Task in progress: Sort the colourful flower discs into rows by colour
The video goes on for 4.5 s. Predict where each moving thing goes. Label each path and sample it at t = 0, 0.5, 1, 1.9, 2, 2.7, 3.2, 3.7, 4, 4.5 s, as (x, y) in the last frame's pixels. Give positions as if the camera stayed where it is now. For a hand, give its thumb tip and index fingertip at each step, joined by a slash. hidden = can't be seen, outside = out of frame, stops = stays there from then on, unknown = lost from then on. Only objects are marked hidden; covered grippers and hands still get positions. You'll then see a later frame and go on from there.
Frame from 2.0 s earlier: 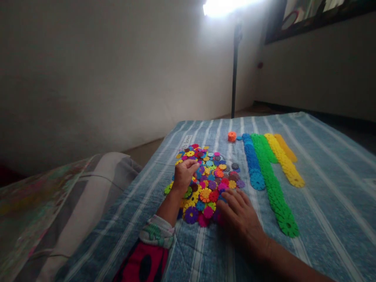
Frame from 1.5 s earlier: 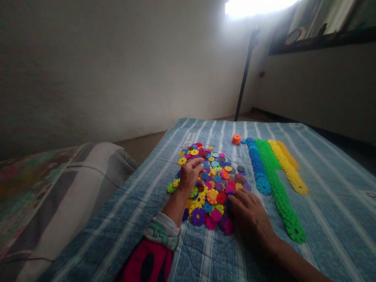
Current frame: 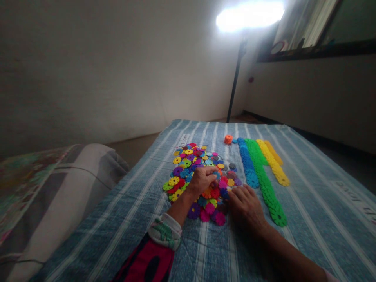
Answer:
small blue flower disc: hidden (221, 177) (225, 183) (233, 185) (234, 186) (235, 185) (242, 145) (234, 141) stops
left hand: (216, 177)/(221, 170) (221, 180)/(225, 174) (226, 189)/(230, 185) (227, 188)/(238, 186) (228, 189)/(238, 186) (232, 188)/(239, 186) (186, 157)/(186, 157) unknown
right hand: (229, 197)/(228, 198) (230, 195)/(229, 197) (228, 196)/(229, 199) (235, 191)/(229, 192) (236, 190)/(230, 191) (237, 188)/(232, 190) (243, 148)/(242, 150) (237, 141)/(237, 142) (237, 142)/(238, 143) (239, 138)/(240, 141)

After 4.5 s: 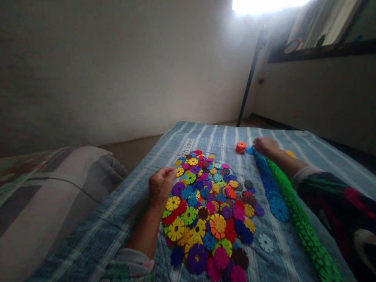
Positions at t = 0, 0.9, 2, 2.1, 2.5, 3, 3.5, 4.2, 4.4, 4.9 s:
small blue flower disc: hidden hidden hidden hidden hidden hidden (232, 191) (233, 191) (232, 192) (255, 164)
left hand: (176, 171)/(175, 169) (176, 168)/(175, 167) (193, 172)/(194, 167) (193, 171)/(194, 167) (195, 173)/(195, 169) stops
right hand: (256, 146)/(257, 149) (180, 177)/(180, 169) (223, 261)/(215, 247) (227, 263)/(219, 252) (223, 234)/(222, 227) (240, 210)/(239, 216) (238, 187)/(232, 188) (237, 192)/(233, 189) (235, 193)/(235, 193) (254, 163)/(250, 162)

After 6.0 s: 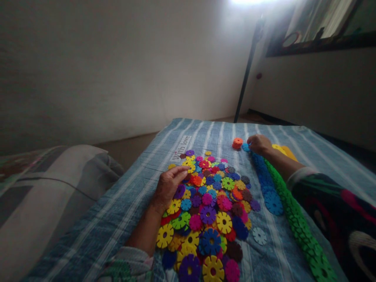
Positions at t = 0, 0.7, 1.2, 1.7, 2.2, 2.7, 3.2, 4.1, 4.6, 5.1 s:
small blue flower disc: hidden hidden hidden hidden (209, 195) (214, 193) (251, 147) (247, 148) (246, 150) (246, 150)
right hand: (252, 146)/(247, 144) (223, 176)/(219, 173) (221, 178)/(218, 175) (222, 194)/(220, 194) (215, 195)/(209, 192) (218, 193)/(221, 193) (252, 149)/(251, 149) (252, 144)/(246, 142) (224, 168)/(223, 173) (205, 193)/(199, 194)

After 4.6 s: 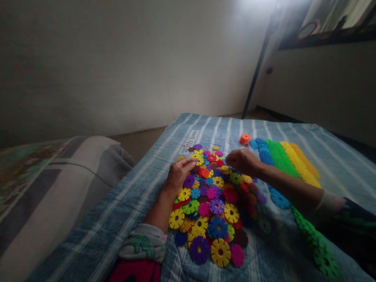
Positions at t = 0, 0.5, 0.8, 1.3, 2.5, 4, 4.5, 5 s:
small blue flower disc: hidden hidden hidden hidden (195, 191) (231, 158) (253, 143) (254, 144)
right hand: (230, 162)/(229, 166) (212, 184)/(206, 184) (214, 183)/(207, 181) (216, 179)/(217, 178) (199, 195)/(196, 184) (232, 158)/(234, 158) (257, 145)/(254, 143) (259, 143)/(255, 141)

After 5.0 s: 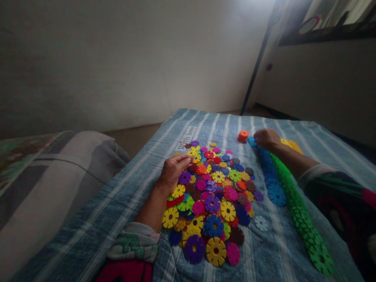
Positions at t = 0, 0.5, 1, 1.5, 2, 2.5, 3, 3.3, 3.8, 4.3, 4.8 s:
right hand: (257, 141)/(252, 138) (215, 178)/(214, 180) (198, 202)/(205, 200) (195, 202)/(203, 200) (189, 192)/(190, 193) (178, 205)/(185, 203) (183, 200)/(186, 199) (186, 201)/(193, 201) (185, 199)/(190, 202) (203, 174)/(205, 182) (191, 188)/(191, 194)

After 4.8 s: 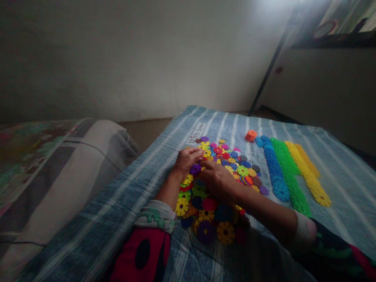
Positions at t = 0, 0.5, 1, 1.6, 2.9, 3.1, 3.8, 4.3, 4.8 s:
right hand: (202, 177)/(201, 182) (228, 159)/(226, 163) (264, 139)/(263, 143) (262, 139)/(261, 144) (190, 195)/(193, 195) (187, 196)/(191, 193) (182, 201)/(188, 198) (190, 192)/(193, 195) (247, 153)/(245, 157)

